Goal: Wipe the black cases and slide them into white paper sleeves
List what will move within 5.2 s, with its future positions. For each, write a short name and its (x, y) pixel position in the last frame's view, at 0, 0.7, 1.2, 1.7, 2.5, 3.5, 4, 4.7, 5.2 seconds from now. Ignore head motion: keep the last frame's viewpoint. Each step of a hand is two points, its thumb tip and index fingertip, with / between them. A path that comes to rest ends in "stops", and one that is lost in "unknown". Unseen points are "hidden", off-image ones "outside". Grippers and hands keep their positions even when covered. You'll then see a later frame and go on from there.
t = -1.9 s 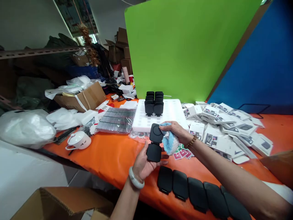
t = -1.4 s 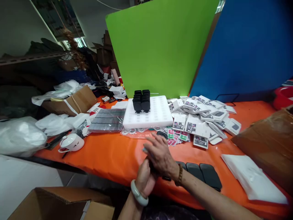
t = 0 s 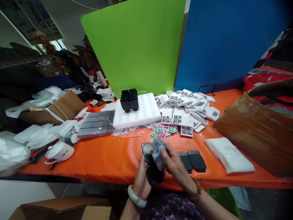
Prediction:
blue and white cloth: (158, 153) (152, 151) (157, 152) (172, 156) (166, 171) (195, 131) (168, 114) (136, 102) (156, 110)
black folding case: (152, 163) (156, 169) (156, 170) (159, 168) (154, 165) (189, 138) (188, 141) stops
black folding case: (134, 105) (134, 105) (134, 105) (134, 105) (134, 105) (134, 105) (134, 105) (134, 105) (142, 117)
left hand: (146, 153)/(155, 156) (146, 158)/(158, 158) (147, 158)/(161, 163) (150, 157)/(165, 165) (147, 155)/(154, 156) (154, 155)/(158, 157) (149, 152)/(152, 155) (138, 128)/(135, 120) (129, 126)/(140, 127)
right hand: (160, 153)/(155, 143) (156, 160)/(148, 154) (158, 158)/(152, 155) (162, 143)/(166, 150) (160, 168)/(156, 167) (191, 136)/(185, 131) (162, 116)/(166, 118) (134, 102)/(134, 101) (139, 104)/(143, 102)

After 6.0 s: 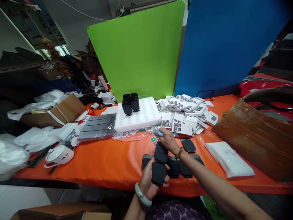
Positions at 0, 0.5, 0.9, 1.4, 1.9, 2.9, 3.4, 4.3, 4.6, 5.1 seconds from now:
blue and white cloth: (158, 133) (173, 154) (167, 146) (163, 139) (168, 159) (193, 148) (180, 138) (166, 130) (145, 111) (128, 107)
black folding case: (160, 163) (160, 164) (157, 163) (163, 167) (161, 170) (178, 145) stops
left hand: (155, 157)/(166, 164) (164, 163)/(157, 153) (150, 155)/(160, 156) (153, 155)/(164, 160) (152, 158)/(159, 161) (150, 156)/(154, 158) (160, 152)/(159, 148) (162, 146)/(161, 139) (159, 148)/(158, 140) (132, 135)/(129, 125)
right hand: (155, 131)/(159, 135) (164, 148)/(164, 147) (161, 149)/(162, 146) (162, 137)/(162, 143) (162, 160)/(165, 161) (179, 142)/(180, 137) (179, 141)/(179, 139) (166, 133)/(167, 133) (143, 114)/(144, 113) (127, 107)/(127, 108)

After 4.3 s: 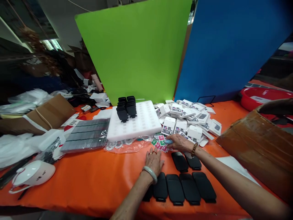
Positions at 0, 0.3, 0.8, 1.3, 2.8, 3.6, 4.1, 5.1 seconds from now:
blue and white cloth: (168, 142) (144, 119) (124, 113) (136, 121) (175, 187) (178, 186) (154, 205) (171, 154)
black folding case: (122, 114) (122, 114) (122, 116) (121, 125) (159, 193) (159, 190) (146, 200) (167, 163)
left hand: (163, 161)/(161, 151) (160, 164)/(158, 153) (128, 147)/(125, 135) (123, 142)/(126, 138) (151, 180)/(164, 184) (148, 179)/(164, 182) (140, 182)/(146, 187) (152, 175)/(151, 176)
right hand: (168, 146)/(170, 145) (142, 123)/(142, 121) (123, 114)/(123, 114) (122, 112)/(125, 112) (160, 167)/(162, 163) (167, 158)/(169, 167) (155, 211)/(150, 205) (171, 158)/(169, 152)

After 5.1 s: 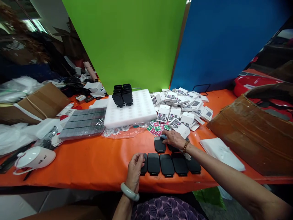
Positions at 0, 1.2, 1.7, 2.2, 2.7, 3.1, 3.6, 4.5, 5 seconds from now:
blue and white cloth: (164, 137) (135, 102) (156, 148) (159, 154) (161, 162) (156, 156) (157, 159) (161, 168) (147, 169)
black folding case: (128, 98) (123, 97) (134, 149) (147, 172) (144, 170) (145, 173) (148, 181) (134, 181) (134, 172)
left hand: (145, 154)/(145, 155) (132, 128)/(130, 120) (132, 142)/(144, 143) (142, 156)/(151, 157) (147, 164)/(154, 164) (140, 159)/(152, 159) (143, 160)/(153, 162) (134, 164)/(137, 166) (133, 160)/(138, 160)
right hand: (163, 141)/(161, 136) (127, 92)/(127, 93) (140, 132)/(141, 131) (137, 140)/(137, 143) (151, 148)/(149, 146) (149, 143)/(148, 141) (140, 148)/(138, 149) (139, 181)/(137, 182) (145, 169)/(137, 165)

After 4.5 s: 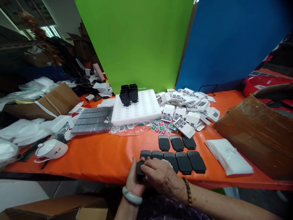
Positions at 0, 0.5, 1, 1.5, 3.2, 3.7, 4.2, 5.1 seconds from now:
blue and white cloth: (166, 163) (152, 163) (168, 146) (141, 103) (152, 143) (161, 141) (160, 154) (168, 136)
black folding case: (141, 170) (143, 163) (153, 141) stops
black folding case: (125, 99) (125, 99) (125, 99) (125, 99) hidden (151, 157) (155, 159) (152, 156)
left hand: (139, 158)/(143, 160) (139, 154)/(143, 154) (150, 148)/(149, 142) (149, 142)/(147, 133) unknown
right hand: (144, 173)/(143, 174) (151, 163)/(143, 158) (152, 136)/(152, 132) (137, 105)/(138, 104) (132, 161)/(130, 155) (151, 127)/(150, 134) (151, 145)/(153, 144) (161, 123)/(161, 129)

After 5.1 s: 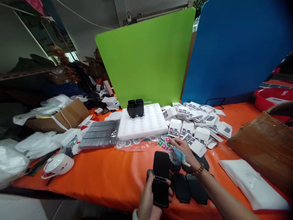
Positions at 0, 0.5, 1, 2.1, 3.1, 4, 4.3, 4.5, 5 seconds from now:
blue and white cloth: (178, 155) (175, 197) (171, 204) (176, 172) hidden (148, 121) stops
black folding case: (161, 178) (156, 185) (149, 181) (151, 158) stops
left hand: (153, 173)/(168, 182) (151, 177)/(156, 175) (142, 173)/(147, 173) (150, 167)/(150, 160) (151, 171)/(150, 162) (148, 169)/(149, 160) (149, 168)/(149, 160) (149, 167)/(149, 159) (158, 171)/(152, 159)
right hand: (169, 140)/(169, 147) (158, 174)/(154, 175) (153, 179)/(149, 177) (167, 150)/(167, 156) unknown

